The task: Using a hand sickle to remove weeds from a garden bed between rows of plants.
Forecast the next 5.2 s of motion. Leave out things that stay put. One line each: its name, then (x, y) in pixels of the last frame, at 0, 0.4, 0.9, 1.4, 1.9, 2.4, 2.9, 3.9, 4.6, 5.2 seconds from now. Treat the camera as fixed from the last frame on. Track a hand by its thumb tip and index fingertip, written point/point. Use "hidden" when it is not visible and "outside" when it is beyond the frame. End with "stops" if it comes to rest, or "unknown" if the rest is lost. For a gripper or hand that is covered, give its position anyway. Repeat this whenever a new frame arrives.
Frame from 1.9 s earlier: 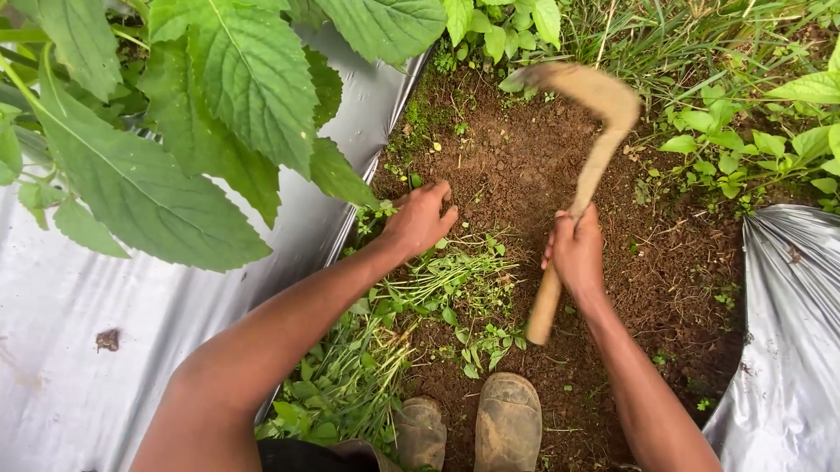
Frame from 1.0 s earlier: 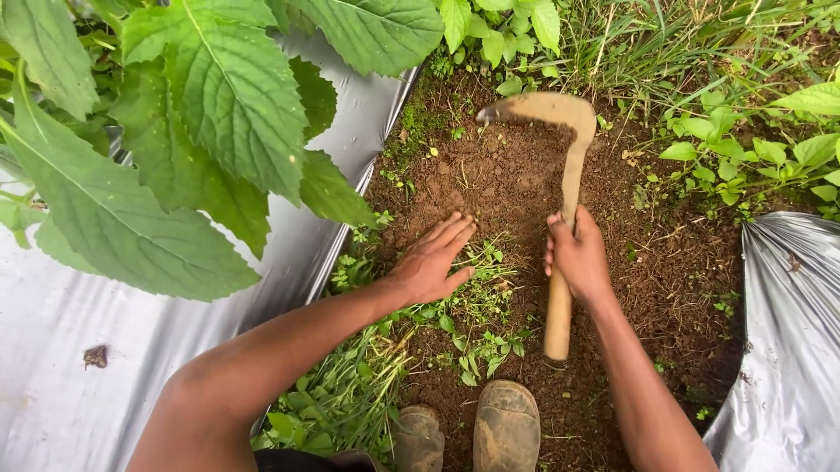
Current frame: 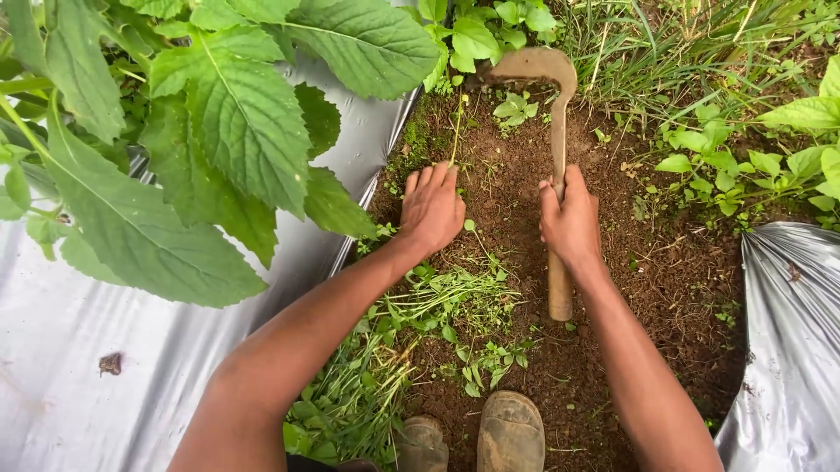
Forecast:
hand sickle with wooden handle: (558, 144) (547, 132) (557, 164) (568, 208) (539, 172) (538, 203) (547, 259) (576, 257) (596, 252) (673, 264)
tall weed with large serrated leaves: (190, 121) (190, 121) (190, 121) (190, 121) (190, 121) (190, 121) (190, 121) outside outside hidden
thin bare weed stem: (457, 131) (457, 147) (517, 216) hidden hidden hidden hidden hidden hidden hidden
small bunch of weed sprigs with oval leaves: hidden hidden (454, 41) (441, 74) (431, 109) (475, 142) (492, 200) hidden hidden hidden
left hand: (453, 198)/(457, 170) (458, 204)/(466, 197) (496, 244)/(503, 236) (427, 93)/(438, 67) (431, 141)/(429, 140) (462, 184)/(467, 177) (470, 224)/(483, 194) (299, 80)/(335, 77) (140, 66)/outside outside
right hand: (547, 185)/(544, 184) (533, 178)/(530, 176) (544, 191)/(543, 191) (552, 237)/(548, 239) (524, 203)/(518, 205) (524, 229)/(518, 232) (544, 287)/(539, 285) (561, 292)/(555, 297) (582, 296)/(583, 298) (679, 331)/(700, 296)

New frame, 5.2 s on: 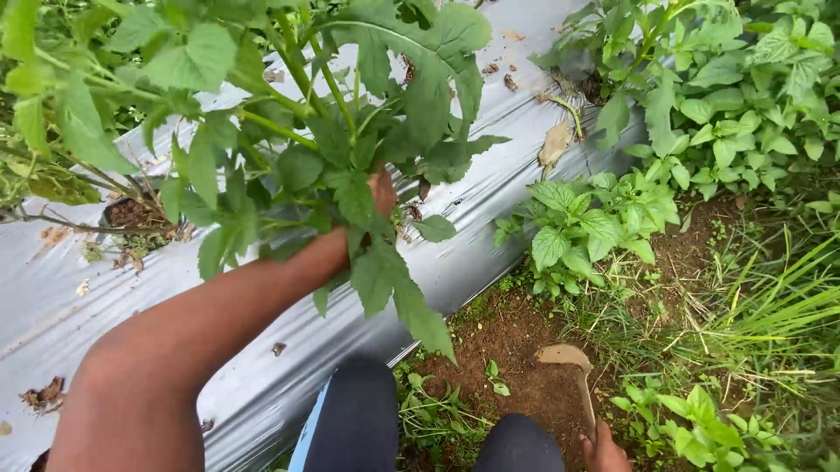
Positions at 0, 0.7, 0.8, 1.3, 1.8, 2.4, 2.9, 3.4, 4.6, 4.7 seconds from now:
hand sickle with wooden handle: (585, 397) (584, 428) (586, 426) (602, 458) (566, 411) (537, 301) (448, 390) (445, 394) (472, 371) (505, 365)
tall weed with large serrated leaves: (302, 125) (293, 140) (279, 148) (176, 286) (175, 326) (245, 322) (280, 322) (256, 327) outside outside
left hand: (386, 193)/(379, 173) (396, 199)/(390, 195) (396, 205)/(391, 204) (361, 312)/(356, 289) (349, 315)/(358, 266) (346, 318)/(342, 268) (327, 329)/(316, 284) (328, 351)/(310, 308) outside/(281, 460) outside/(282, 434)
right hand: (581, 439)/(596, 425) (575, 462)/(588, 465) (593, 460)/(594, 459) outside (574, 446)/(577, 446) (518, 330)/(514, 328) (418, 322)/(422, 319) (391, 348)/(401, 339) (468, 418)/(470, 409) (494, 413)/(497, 401)

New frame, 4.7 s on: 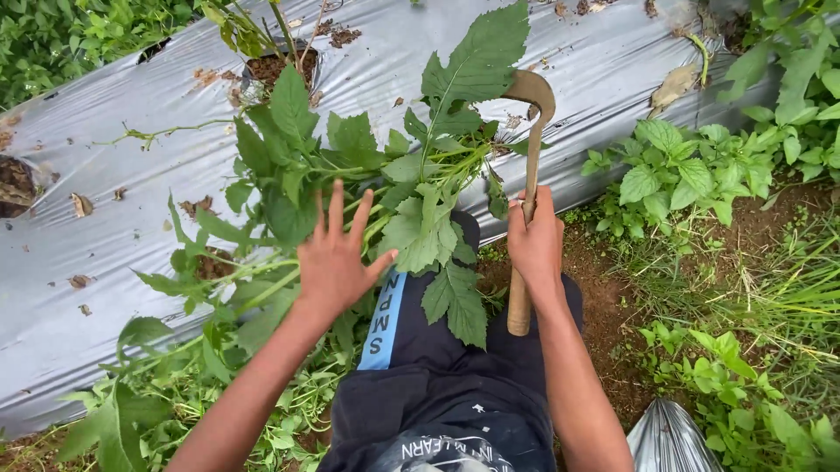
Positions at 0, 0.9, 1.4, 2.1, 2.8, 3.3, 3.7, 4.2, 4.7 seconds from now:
hand sickle with wooden handle: (532, 170) (546, 188) (534, 193) (577, 179) (649, 179) (610, 164) (550, 179) (538, 192) (566, 202)
tall weed with large serrated leaves: (322, 229) (349, 218) (342, 222) (336, 227) (334, 232) (332, 230) (335, 237) (340, 238) (332, 240)
left hand: (399, 249)/(369, 188) (455, 196)/(430, 150) (446, 199)/(429, 155) (440, 203)/(425, 155) (439, 206)/(426, 161) (440, 206)/(428, 162) (441, 209)/(430, 167) (443, 209)/(431, 169) (471, 203)/(462, 169)
right hand: (516, 203)/(519, 199) (534, 213)/(534, 207) (528, 222)/(530, 223) (548, 219)/(547, 221) (579, 199)/(580, 197) (561, 194)/(557, 194) (534, 219)/(535, 222) (519, 230)/(516, 232) (550, 234)/(546, 239)

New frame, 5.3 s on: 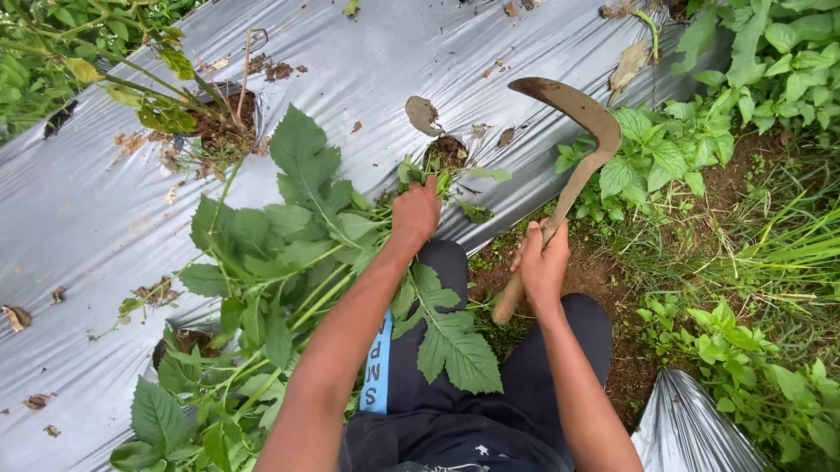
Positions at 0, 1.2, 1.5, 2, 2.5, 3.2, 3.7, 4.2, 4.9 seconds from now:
hand sickle with wooden handle: (571, 190) (519, 187) (512, 201) (532, 197) (494, 233) (535, 220) (561, 251) (581, 268) (628, 237)
tall weed with large serrated leaves: (308, 273) (308, 283) (306, 291) (303, 299) (299, 305) (308, 326) (304, 316) (297, 291) (369, 321)
left hand: (435, 199)/(429, 177) (447, 201)/(417, 183) (442, 201)/(420, 185) (436, 208)/(413, 197) (436, 217)/(414, 203) (455, 266)/(439, 246) (447, 305)/(429, 231) (438, 251)/(417, 202) (440, 286)/(438, 258)
right hand: (536, 225)/(531, 230) (516, 223)/(521, 229) (501, 231)/(508, 231) (511, 233)/(509, 234) (494, 264)/(501, 265) (514, 256)/(511, 261) (539, 283)/(537, 287) (557, 298)/(557, 301) (603, 269)/(605, 266)

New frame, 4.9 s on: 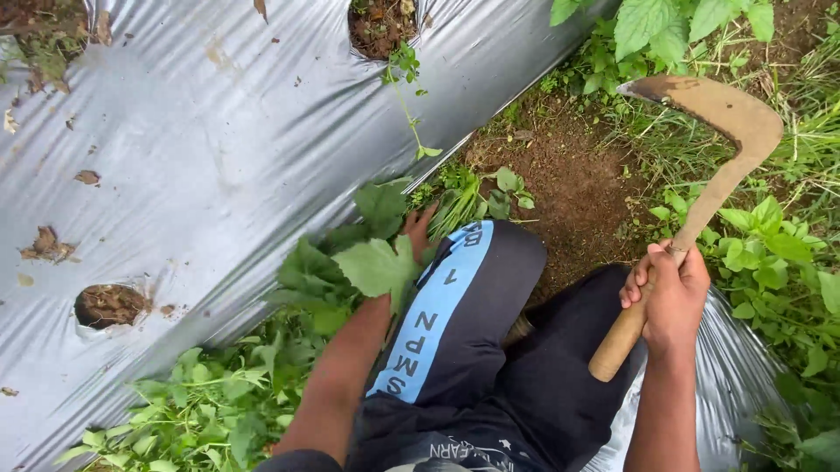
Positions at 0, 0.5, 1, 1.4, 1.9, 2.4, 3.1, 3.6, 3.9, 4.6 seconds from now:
hand sickle with wooden handle: (702, 210) (704, 265) (688, 306) (837, 331) outside outside outside (661, 291) (674, 311) (681, 304)
tall weed with large serrated leaves: (361, 269) (348, 253) (364, 228) (370, 214) (367, 223) (482, 323) stops
light green weed sprig with pointed leaves: hidden hidden (817, 253) (817, 253) (817, 253) (817, 253) (836, 180) (734, 167) (738, 171) (732, 169)
left hand: (440, 238)/(436, 206) (471, 209)/(504, 199) (445, 228)/(448, 226) (397, 256)/(404, 244) (432, 207)/(433, 192) (751, 258)/(730, 245) (722, 253)/(764, 248) (668, 218)/(675, 216) (685, 224)/(676, 218) (682, 223)/(667, 216)
right hand: (657, 251)/(662, 247) (675, 291)/(674, 291) (667, 322)/(658, 327) (779, 355)/(773, 353) (828, 348)/(828, 346) (800, 352)/(786, 355) (808, 319)/(802, 316) (639, 284)/(634, 283) (647, 291)/(640, 290) (650, 293)/(645, 292)

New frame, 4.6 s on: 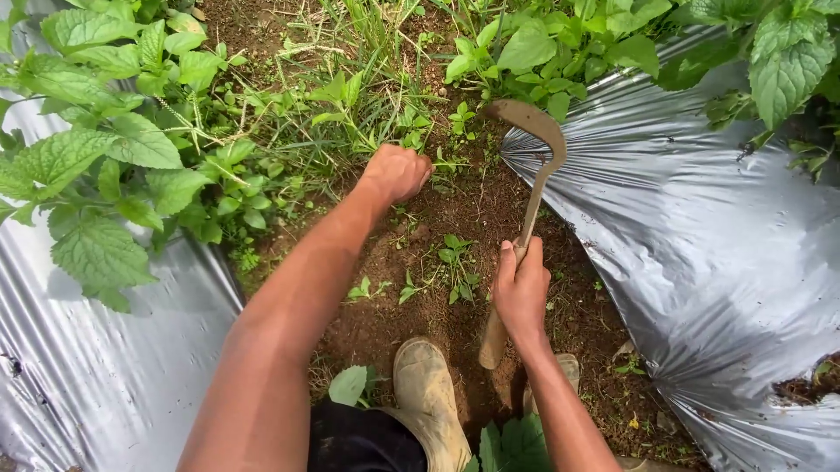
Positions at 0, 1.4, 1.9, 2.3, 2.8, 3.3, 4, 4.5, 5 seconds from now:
hand sickle with wooden handle: (532, 212) (587, 223) (541, 223) (504, 238) (507, 225) (495, 243) (508, 238) (552, 216) (559, 210)
light green weed sprig with pointed leaves: (354, 121) (351, 122) (348, 121) (326, 123) (347, 138) (347, 138) (347, 138) (410, 230) (393, 227)
left hand: (426, 166)/(414, 173) (431, 169)/(409, 184) (428, 170)/(404, 186) (390, 171)/(368, 186) (448, 183)/(425, 161) (427, 191)/(416, 201) (403, 215)/(402, 208) (470, 253)/(470, 270) (467, 260)/(473, 224)
right hand: (508, 249)/(505, 252) (530, 245)/(527, 244) (500, 255)/(496, 254) (488, 267)/(485, 269) (488, 260)/(484, 262) (480, 276)/(475, 279) (496, 268)/(492, 275) (529, 248)/(525, 251) (536, 245)/(534, 250)

